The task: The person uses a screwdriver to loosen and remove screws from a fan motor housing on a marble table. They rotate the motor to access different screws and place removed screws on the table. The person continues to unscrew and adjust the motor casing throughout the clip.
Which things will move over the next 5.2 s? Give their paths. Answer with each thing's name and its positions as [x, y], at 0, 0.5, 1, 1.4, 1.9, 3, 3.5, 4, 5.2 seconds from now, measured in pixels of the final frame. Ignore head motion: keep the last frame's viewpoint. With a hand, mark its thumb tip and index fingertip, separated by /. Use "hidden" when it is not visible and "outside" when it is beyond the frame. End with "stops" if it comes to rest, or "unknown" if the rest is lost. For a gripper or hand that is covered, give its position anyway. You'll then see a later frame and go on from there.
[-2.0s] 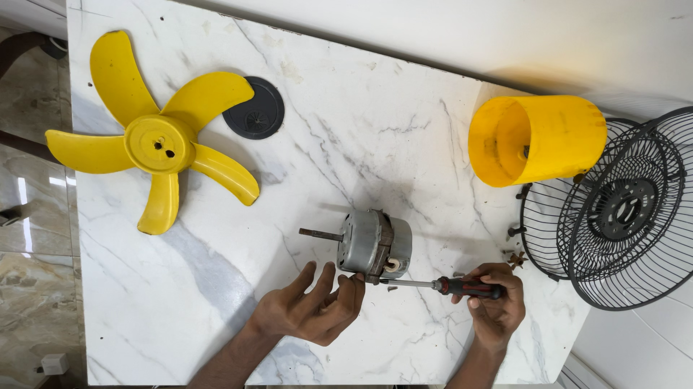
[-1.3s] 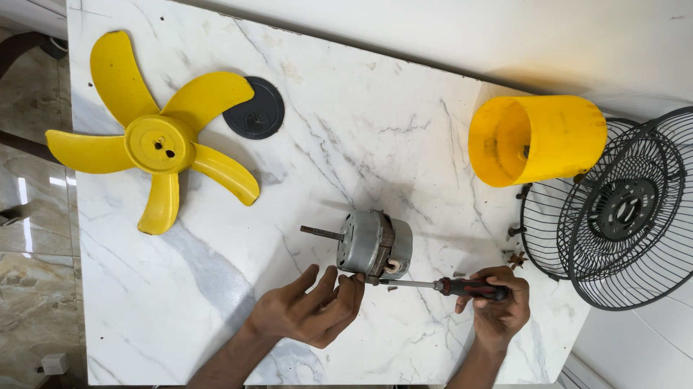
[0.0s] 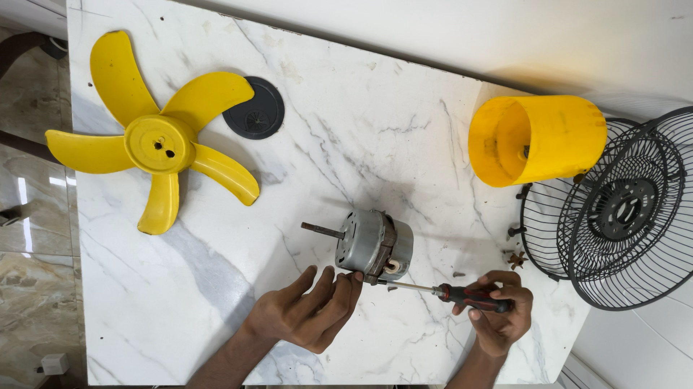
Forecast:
right hand: [479, 314]/[494, 292] [476, 312]/[490, 292] [478, 308]/[480, 287] [493, 320]/[497, 300] [486, 310]/[498, 293] [486, 312]/[499, 299] [496, 309]/[494, 284] [484, 299]/[491, 281] [487, 294]/[487, 272]

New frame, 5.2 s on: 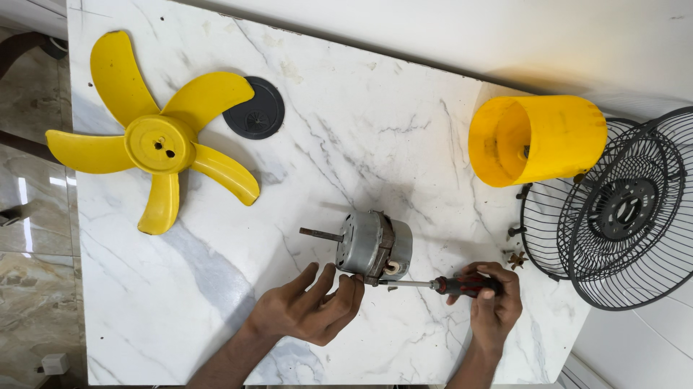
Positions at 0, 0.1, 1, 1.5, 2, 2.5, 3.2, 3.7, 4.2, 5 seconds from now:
right hand: [487, 293]/[487, 272] [487, 302]/[492, 284] [482, 302]/[500, 291] [489, 308]/[504, 295] [486, 302]/[498, 290] [493, 301]/[499, 284] [482, 300]/[497, 290] [484, 306]/[500, 296] [476, 308]/[496, 314] [489, 309]/[491, 282]

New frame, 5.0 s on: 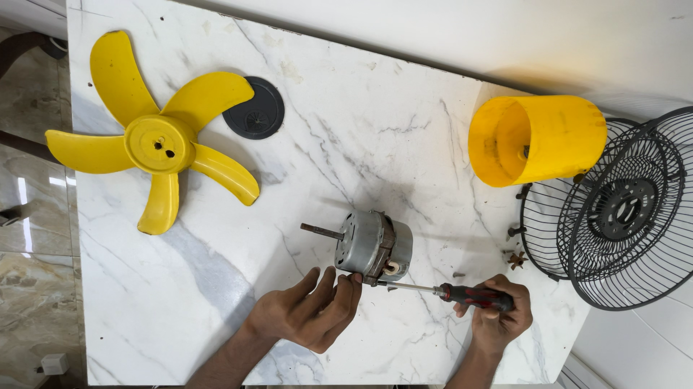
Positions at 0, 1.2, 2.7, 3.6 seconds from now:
right hand: [489, 309]/[490, 282] [480, 305]/[493, 289] [516, 301]/[497, 297] [490, 305]/[498, 290]

